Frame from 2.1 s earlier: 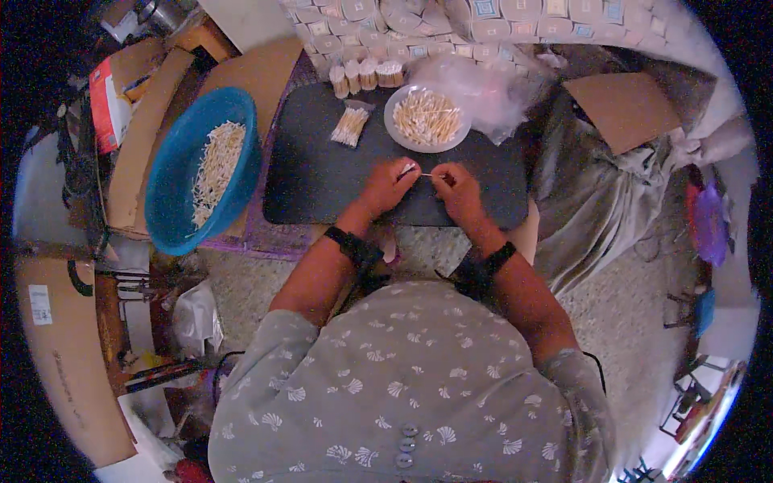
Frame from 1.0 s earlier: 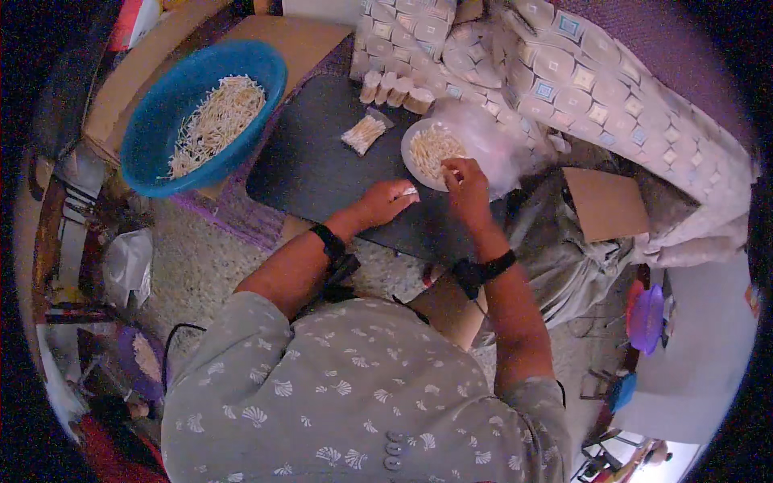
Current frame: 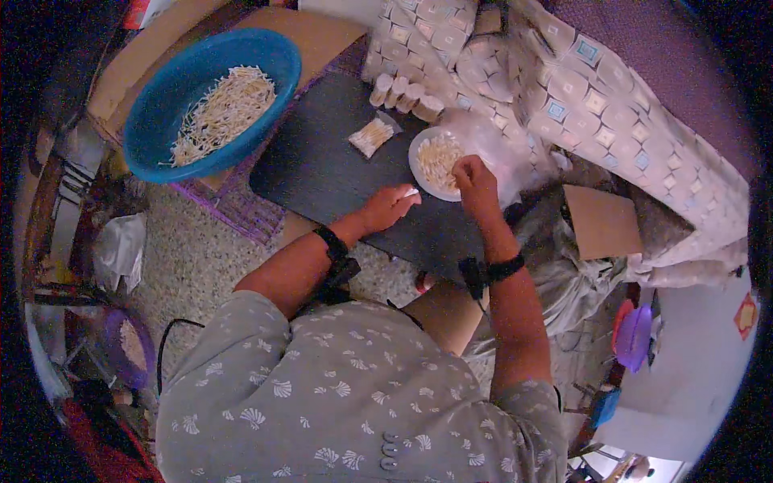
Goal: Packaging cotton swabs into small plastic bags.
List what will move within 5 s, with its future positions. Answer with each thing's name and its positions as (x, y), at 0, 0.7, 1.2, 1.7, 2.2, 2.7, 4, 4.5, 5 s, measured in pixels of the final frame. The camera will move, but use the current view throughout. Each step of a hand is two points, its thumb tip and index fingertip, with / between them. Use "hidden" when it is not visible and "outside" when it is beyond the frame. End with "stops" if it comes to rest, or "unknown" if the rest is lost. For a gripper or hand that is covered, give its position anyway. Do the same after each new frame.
wooden cotton swab: (455, 173) (424, 210) (424, 211) (418, 210) (403, 206) (403, 209) hidden hidden hidden
wooden cotton swab: hidden hidden hidden hidden hidden (456, 184) (428, 215) stops
right hand: (454, 173)/(457, 172) (429, 220)/(433, 214) (427, 222)/(433, 212) (423, 220)/(426, 216) (446, 204)/(452, 194) (448, 187)/(450, 182) (433, 222)/(436, 217) stops

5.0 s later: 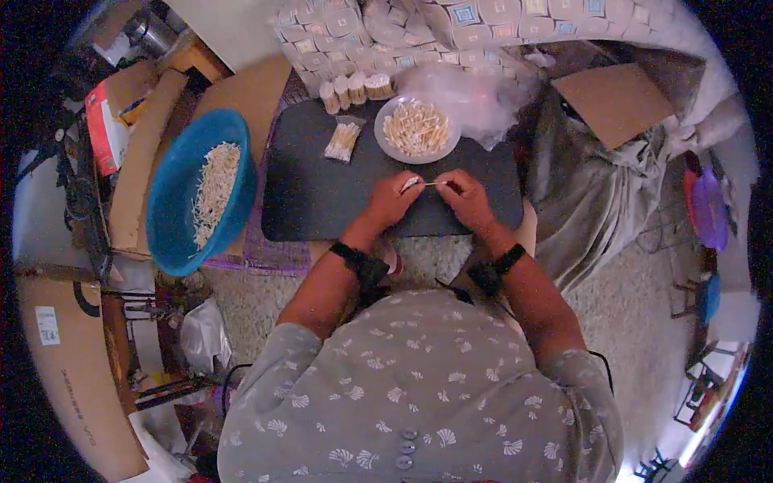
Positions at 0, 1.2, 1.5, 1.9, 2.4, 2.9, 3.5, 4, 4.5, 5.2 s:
wooden cotton swab: hidden hidden (432, 114) (440, 107) (449, 104) (445, 106) (437, 174) (434, 177) (433, 178) (422, 175)
left hand: (422, 188)/(418, 184) (413, 177)/(419, 178) (416, 177)/(422, 177) (415, 175)/(420, 177) (413, 175)/(419, 177) (410, 176)/(417, 175) (421, 184)/(419, 181) stops
right hand: (440, 187)/(441, 182) (428, 136)/(427, 128) (436, 120)/(433, 112) (443, 112)/(442, 108) (447, 103)/(445, 103) (447, 102)/(443, 105) (445, 171)/(441, 171) (440, 179)/(437, 178) (442, 179)/(438, 179) (429, 177)/(428, 169)

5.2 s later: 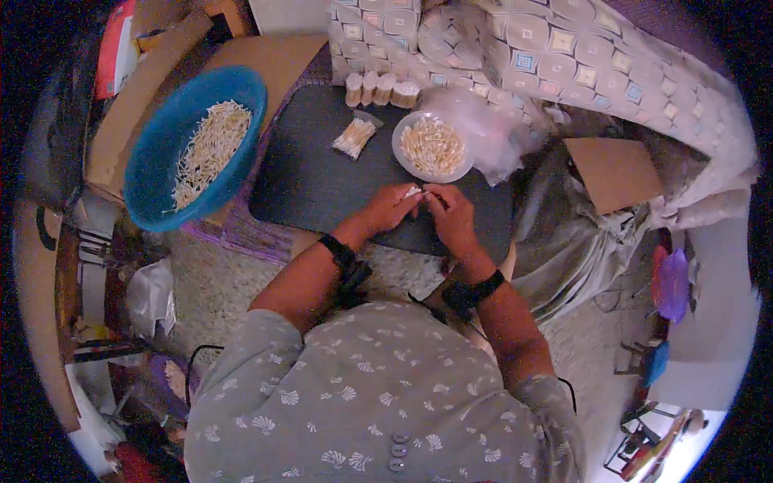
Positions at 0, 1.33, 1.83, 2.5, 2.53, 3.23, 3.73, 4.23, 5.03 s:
bunch of cotton swabs: (411, 192) (407, 186) (409, 192) (398, 184) (398, 184) (388, 172) (359, 184) (375, 185) (392, 194)
wooden cotton swab: hidden (459, 161) (438, 193) (424, 196) (422, 196) (405, 205) (393, 206) (414, 197) (412, 208)
left hand: (420, 197)/(420, 201) (419, 190)/(422, 190) (422, 198)/(419, 197) (414, 193)/(411, 189) (414, 193)/(411, 189) (404, 176)/(405, 180) (374, 185)/(380, 189) (391, 193)/(395, 189) (406, 201)/(402, 200)
right hand: (431, 196)/(433, 189) (457, 162)/(458, 160) (441, 195)/(440, 193) (429, 204)/(430, 201) (428, 204)/(430, 200) (416, 210)/(423, 202) (407, 216)/(416, 212) (423, 210)/(427, 203) (418, 218)/(419, 211)

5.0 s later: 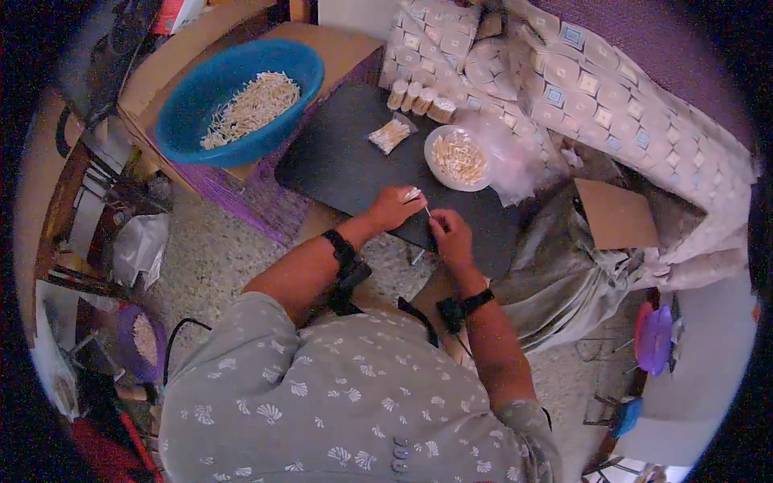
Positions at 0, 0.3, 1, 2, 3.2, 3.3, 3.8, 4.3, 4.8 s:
bunch of cotton swabs: (412, 194) (408, 195) (408, 195) (428, 217) (406, 207) (406, 211) (410, 212) stops
left hand: (424, 203)/(419, 203) (422, 204)/(423, 205) (419, 205)/(420, 204) (436, 221)/(443, 232) (418, 228)/(422, 221) (419, 229)/(429, 212) (417, 234)/(428, 207) (414, 211)/(419, 218) (410, 207)/(415, 218)
right hand: (432, 221)/(434, 215) (432, 222)/(435, 217) (437, 222)/(439, 219) (446, 218)/(446, 210) (423, 213)/(425, 195) (414, 216)/(414, 199) (408, 216)/(406, 202) (424, 205)/(422, 206) (413, 218)/(424, 185)

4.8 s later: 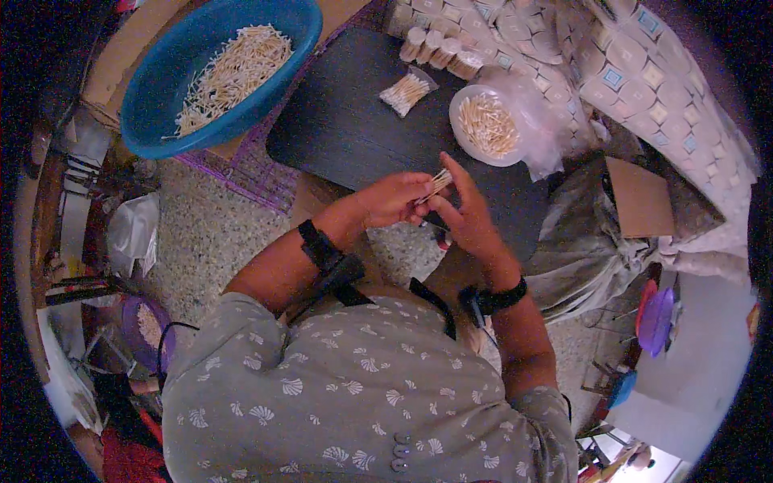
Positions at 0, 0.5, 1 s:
right hand: (437, 197)/(450, 158) (449, 187)/(450, 168) (444, 191)/(442, 187)

